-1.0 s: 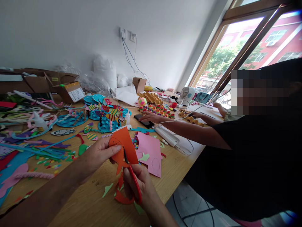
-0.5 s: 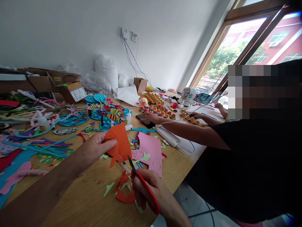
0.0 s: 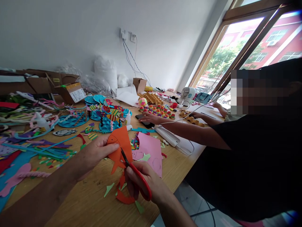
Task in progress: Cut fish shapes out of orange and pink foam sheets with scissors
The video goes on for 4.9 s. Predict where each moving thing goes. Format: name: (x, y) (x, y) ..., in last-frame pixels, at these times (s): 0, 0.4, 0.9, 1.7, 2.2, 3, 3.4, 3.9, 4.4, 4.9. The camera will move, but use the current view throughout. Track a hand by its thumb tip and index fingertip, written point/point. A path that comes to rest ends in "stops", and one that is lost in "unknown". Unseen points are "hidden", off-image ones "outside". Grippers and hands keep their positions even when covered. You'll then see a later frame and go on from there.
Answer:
red-handled scissors: (135, 173) (135, 173) (133, 174) (132, 174) (132, 174) (131, 173) (130, 173) (140, 179) (132, 171) (131, 170)
orange foam fish: (117, 149) (116, 151) (116, 152) (117, 151) (117, 153) (115, 153) (114, 151) (111, 149) (111, 150) (112, 154)
left hand: (125, 146)/(125, 150) (127, 146)/(125, 150) (125, 147)/(128, 148) (126, 145)/(126, 146) (126, 146)/(127, 147) (124, 145)/(127, 145) (122, 145)/(124, 143) (120, 144)/(120, 142) (121, 140)/(123, 141) (121, 144)/(125, 144)
right hand: (126, 166)/(129, 183) (124, 163)/(125, 181) (122, 162)/(124, 179) (120, 163)/(126, 179) (120, 163)/(124, 178) (119, 162)/(122, 178) (119, 162)/(121, 179) (128, 175)/(134, 186) (119, 163)/(124, 177) (119, 160)/(122, 174)

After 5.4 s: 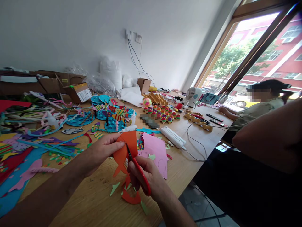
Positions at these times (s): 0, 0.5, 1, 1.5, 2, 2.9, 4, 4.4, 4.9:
red-handled scissors: (138, 170) (138, 170) (138, 170) (137, 171) (136, 170) (137, 172) (138, 175) (141, 178) (142, 195)
orange foam fish: (120, 155) (120, 156) (120, 156) (120, 157) (120, 158) (119, 162) (119, 166) (119, 170) (108, 191)
left hand: (130, 144)/(134, 144) (129, 144)/(133, 144) (130, 145)/(132, 145) (130, 145)/(134, 144) (131, 146)/(135, 145) (131, 148)/(135, 150) (131, 151)/(132, 157) (134, 157)/(136, 162) (127, 176)/(129, 181)
right hand: (125, 159)/(129, 173) (126, 160)/(130, 176) (126, 160)/(131, 176) (125, 161)/(130, 175) (127, 161)/(131, 175) (124, 163)/(133, 176) (125, 165)/(134, 178) (127, 169)/(135, 181) (126, 189)/(134, 200)

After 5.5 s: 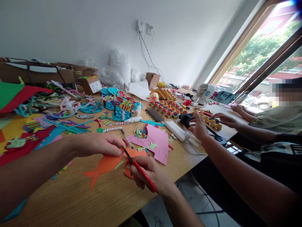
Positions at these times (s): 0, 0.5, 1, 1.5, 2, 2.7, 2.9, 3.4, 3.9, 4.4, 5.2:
red-handled scissors: (139, 170) (139, 172) (137, 170) (134, 167) (144, 151) (146, 157) (147, 156) (150, 156) (158, 158) (154, 159) (164, 158)
orange foam fish: (106, 165) (107, 166) (99, 163) (95, 159) (93, 130) (100, 133) (105, 133) stops
left hand: (123, 159)/(126, 163) (120, 162)/(120, 168) (118, 161)/(115, 165) (116, 157)/(112, 161) (108, 126)/(103, 128) (102, 135)/(100, 133) (100, 136)/(101, 135) (129, 156)/(133, 150) (126, 154)/(127, 159) (133, 142)/(136, 139) (137, 137)/(136, 138)
right hand: (126, 166)/(135, 177) (126, 172)/(136, 180) (124, 170)/(133, 178) (121, 166)/(132, 174) (136, 149)/(140, 156) (136, 155)/(142, 162) (138, 153)/(143, 160) (142, 151)/(145, 158) (149, 151)/(151, 156) (149, 152)/(151, 157) (157, 152)/(158, 155)

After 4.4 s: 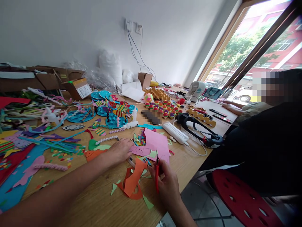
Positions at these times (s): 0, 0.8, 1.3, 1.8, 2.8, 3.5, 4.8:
red-handled scissors: (157, 172) (168, 169) (181, 166) (177, 162) (179, 158) (186, 153) (170, 157)
pink foam sheet with fish drawings: (156, 144) (153, 146) (146, 145) (152, 146) (149, 161) (151, 144) (139, 141)
left hand: (131, 152)/(134, 148) (136, 148)/(135, 148) (139, 146)/(134, 145) (140, 148)/(131, 144) (127, 169)/(124, 166) (129, 161)/(145, 150) (136, 143)/(134, 143)
right hand: (151, 166)/(154, 170) (159, 164)/(160, 166) (170, 158)/(168, 162) (173, 152)/(164, 161) (165, 155)/(166, 153) (172, 145)/(173, 142) (156, 152)/(157, 152)

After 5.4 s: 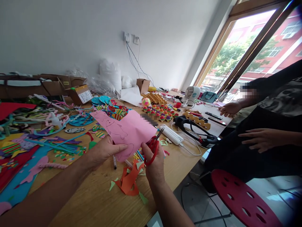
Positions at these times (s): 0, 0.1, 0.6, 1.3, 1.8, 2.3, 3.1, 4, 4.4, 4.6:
red-handled scissors: (153, 147) (153, 149) (146, 175) (157, 180) (163, 173) (170, 183) stops
pink foam sheet with fish drawings: (127, 132) (124, 129) (118, 131) (118, 130) (98, 135) (84, 168) (89, 205) (97, 210) (102, 195) (103, 190)
orange foam offcut: (130, 178) (130, 178) (130, 178) (130, 178) (130, 178) (135, 176) (146, 172) (133, 200) stops
clear pen with black tip: (115, 162) (115, 162) (115, 162) (115, 162) (115, 162) (115, 162) (115, 162) (112, 148) (124, 143) (131, 159)
left hand: (133, 144)/(131, 138) (129, 141)/(128, 137) (122, 143)/(124, 133) (125, 143)/(127, 136) (115, 144)/(110, 137) (107, 178)/(104, 172) (107, 211)/(103, 197) outside outside/(117, 210) (105, 216)/(115, 196)
right hand: (143, 142)/(145, 143) (143, 145)/(144, 149) (137, 169)/(142, 181) (153, 173)/(157, 180) (163, 168)/(166, 174) (122, 181)/(115, 185) (134, 182)/(132, 186) (117, 158)/(114, 154) (130, 154)/(123, 150) (138, 168)/(131, 169)

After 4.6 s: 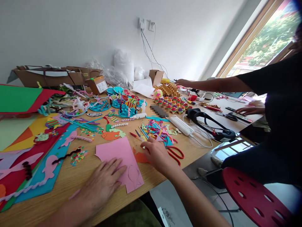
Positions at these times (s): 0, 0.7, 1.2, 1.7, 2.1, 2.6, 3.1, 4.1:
pink foam sheet with fish drawings: (117, 161) (117, 158) (114, 153) stops
clear pen with black tip: (141, 138) (154, 143) (133, 149) (155, 147) (156, 166) (145, 187) (148, 168) (139, 169)
left hand: (118, 178)/(127, 167) (118, 159)/(124, 153) (129, 141)/(129, 142) (131, 152)/(130, 159) (117, 172)/(128, 169) (119, 176)/(129, 165) (114, 168)/(126, 169) (114, 168)/(126, 168)
right hand: (146, 148)/(140, 148) (155, 147)/(153, 151) (146, 149)/(137, 146) (148, 143)/(144, 137) (141, 158)/(144, 162) (138, 175)/(134, 171) (137, 165)/(135, 166) (133, 166)/(130, 169)

